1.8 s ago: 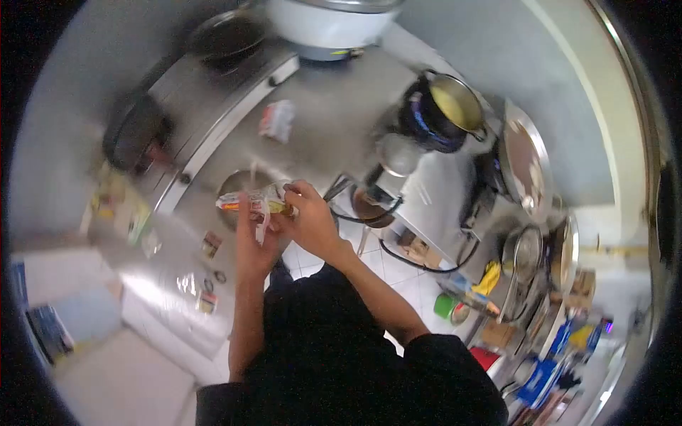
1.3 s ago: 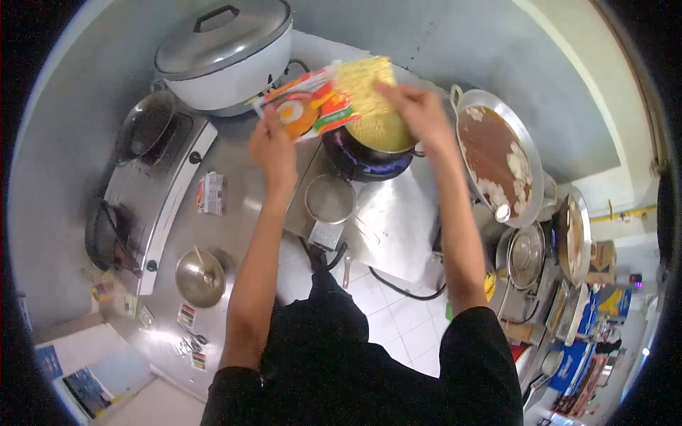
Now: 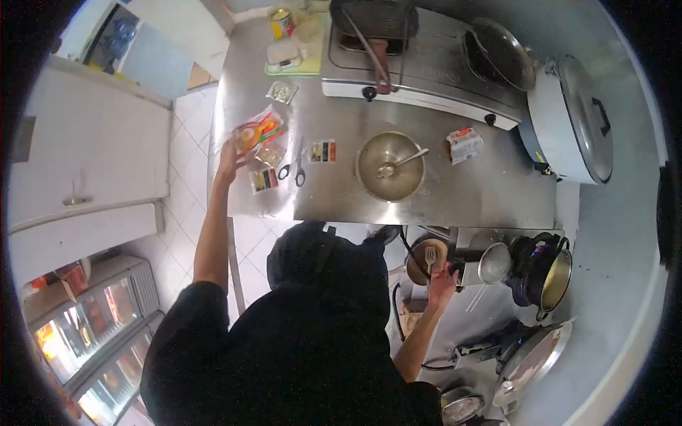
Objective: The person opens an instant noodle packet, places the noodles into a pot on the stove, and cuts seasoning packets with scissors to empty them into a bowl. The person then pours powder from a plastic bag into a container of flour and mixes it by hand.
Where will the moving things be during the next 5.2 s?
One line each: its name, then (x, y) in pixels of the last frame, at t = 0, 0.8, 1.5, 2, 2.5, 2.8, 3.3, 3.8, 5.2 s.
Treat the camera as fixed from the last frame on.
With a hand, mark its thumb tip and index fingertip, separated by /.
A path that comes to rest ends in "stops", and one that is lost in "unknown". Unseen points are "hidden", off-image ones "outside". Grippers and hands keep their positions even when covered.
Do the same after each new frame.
silver seasoning sachet: (270, 155) (295, 170) (428, 241) (429, 248) (364, 206) (293, 191) (239, 200) (216, 218) (220, 136)
left hand: (234, 134)/(236, 132) (287, 170)/(283, 159) (350, 188)/(355, 173) (418, 250)/(418, 244) (349, 208)/(349, 206) (283, 201)/(285, 196) (224, 199)/(224, 198) (203, 221)/(208, 220) (222, 146)/(210, 141)
right hand: (459, 268)/(450, 261) (414, 240)/(415, 232) (426, 241)/(426, 236) (480, 289)/(478, 284) (479, 319)/(483, 321) (488, 314)/(487, 319) (450, 294)/(452, 291) (283, 114)/(293, 108) (285, 177)/(298, 168)

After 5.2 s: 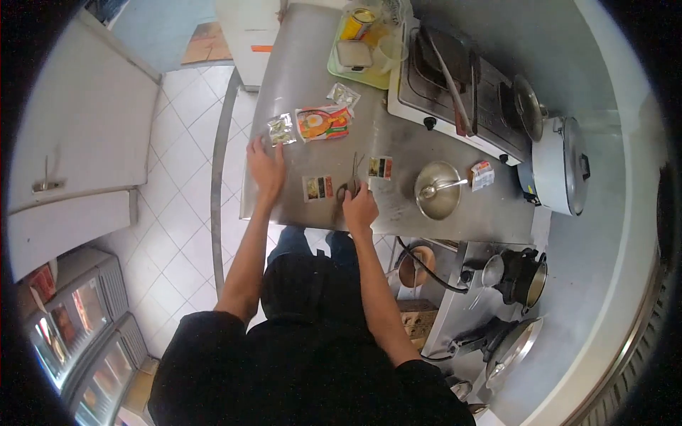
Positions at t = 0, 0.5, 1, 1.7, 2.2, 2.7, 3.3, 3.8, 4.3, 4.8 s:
silver seasoning sachet: (281, 130) (276, 132) (336, 158) (372, 156) (434, 175) (436, 176) (434, 183) (441, 186) stops
black-handled scissors: (351, 184) (346, 191) (350, 216) (387, 217) (378, 206) stops
left hand: (282, 143)/(265, 133) (279, 139)/(277, 133) (344, 169)/(340, 155) (384, 172)/(377, 160) (439, 189)/(431, 171) (437, 186)/(430, 175) (436, 193)/(428, 181) (434, 187)/(435, 171) (430, 184)/(437, 171) (431, 181)/(439, 164)
right hand: (348, 188)/(362, 180) (348, 198)/(350, 193) (337, 221)/(354, 206) (381, 224)/(391, 215) (445, 188)/(440, 185) (444, 180)/(443, 178) (442, 182)/(441, 178) (451, 176)/(452, 172) (448, 180)/(446, 178) (452, 181)/(451, 179)

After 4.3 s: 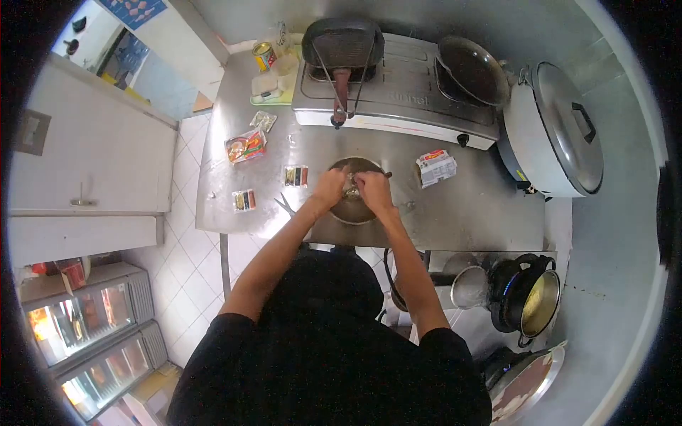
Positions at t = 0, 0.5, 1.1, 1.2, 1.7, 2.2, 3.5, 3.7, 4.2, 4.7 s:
orange instant noodle packet: (245, 146) (245, 146) (245, 146) (245, 146) (251, 146) (261, 152) (265, 163) (266, 163) (258, 164) (249, 162)
silver seasoning sachet: (351, 183) (353, 185) (358, 187) (358, 185) (356, 181) (273, 147) (268, 155) (269, 148) hidden hidden
left hand: (339, 184)/(345, 168) (339, 180)/(344, 160) (349, 180)/(354, 173) (348, 183)/(355, 172) (250, 148)/(243, 125) (250, 156)/(243, 128) (252, 167)/(242, 139) (251, 169)/(241, 141) (249, 167)/(239, 138) (240, 164)/(230, 137)
right hand: (360, 176)/(360, 175) (367, 176)/(367, 175) (361, 176)/(361, 178) (361, 175)/(360, 179) (360, 180)/(365, 184) (276, 148)/(283, 149) (266, 150)/(270, 153) (267, 146)/(272, 147) (249, 156)/(251, 153) (243, 144)/(245, 140)

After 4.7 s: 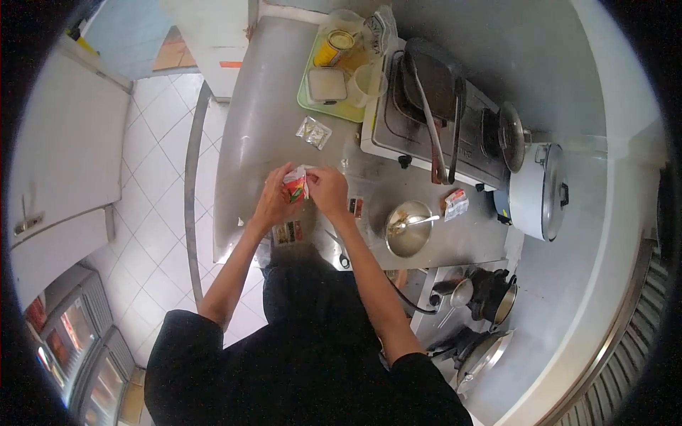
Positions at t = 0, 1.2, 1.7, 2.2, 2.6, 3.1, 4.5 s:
orange instant noodle packet: (296, 185) (275, 173) stops
silver seasoning sachet: (313, 132) (349, 189) (339, 225) (318, 203) (313, 200) (320, 212) (409, 228)
black-handled scissors: (343, 250) (343, 250) (343, 250) (345, 245) (340, 266) (333, 262) (346, 243)
left hand: (300, 195)/(290, 160) (304, 191)/(298, 170) (340, 223)/(339, 213) (325, 209)/(324, 203) (319, 209)/(315, 200) (324, 223)/(317, 213) (405, 230)/(403, 223)
right hand: (309, 173)/(311, 167) (359, 181)/(360, 177) (361, 229)/(361, 220) (347, 259)/(364, 243) (340, 277)/(344, 261) (328, 265)/(341, 254) (421, 234)/(423, 230)

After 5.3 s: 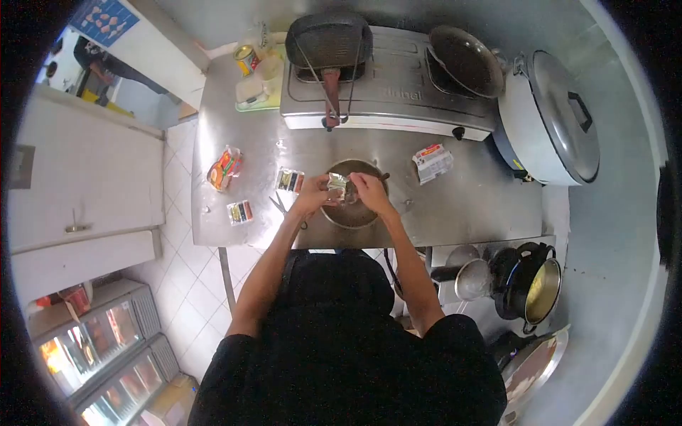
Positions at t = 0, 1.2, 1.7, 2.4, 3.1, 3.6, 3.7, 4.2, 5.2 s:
silver seasoning sachet: (338, 186) (350, 187) (352, 185) (360, 182) (355, 194) (312, 166) (267, 153) (247, 154) (206, 158)
left hand: (340, 188)/(339, 178) (340, 186)/(339, 174) (343, 187)/(344, 174) (349, 186)/(349, 178) (346, 190)/(351, 165) (234, 173)/(221, 154) (220, 177)/(204, 155) (219, 172)/(213, 156) (209, 172)/(197, 159)
right hand: (353, 176)/(353, 175) (355, 174)/(353, 167) (358, 179)/(357, 175) (362, 184)/(364, 166) (362, 185)/(355, 190) (314, 166)/(315, 169) (270, 151)/(276, 155) (225, 160)/(232, 158) (201, 154)/(208, 152)

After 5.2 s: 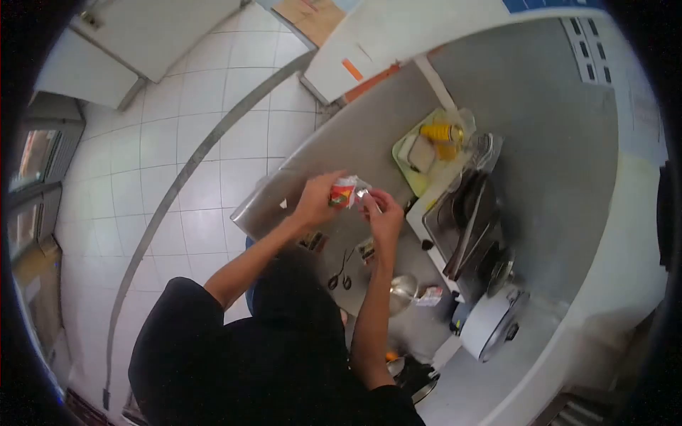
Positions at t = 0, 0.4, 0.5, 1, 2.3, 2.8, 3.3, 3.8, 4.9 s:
black-handled scissors: (342, 273) (342, 273) (342, 273) (342, 273) (342, 273) (342, 273) (346, 278) (348, 311) (360, 290)
striped sauce and oil sachet: (367, 250) (367, 250) (367, 250) (367, 250) (349, 266) (340, 267) (327, 267) (350, 253) (353, 242)
left hand: (344, 202)/(344, 172) (345, 205)/(349, 172) (345, 204)/(350, 172) (343, 204)/(358, 176) (367, 262)/(365, 258) (344, 258)/(344, 256) (333, 284)/(338, 268) (357, 261)/(361, 250) (361, 251)/(365, 233)
right hand: (368, 191)/(369, 191) (364, 191)/(368, 181) (367, 192)/(371, 183) (379, 203)/(385, 195) (370, 264)/(367, 262) (364, 285)/(363, 284) (347, 288)/(350, 278) (341, 311)/(355, 297) (345, 302)/(365, 291)

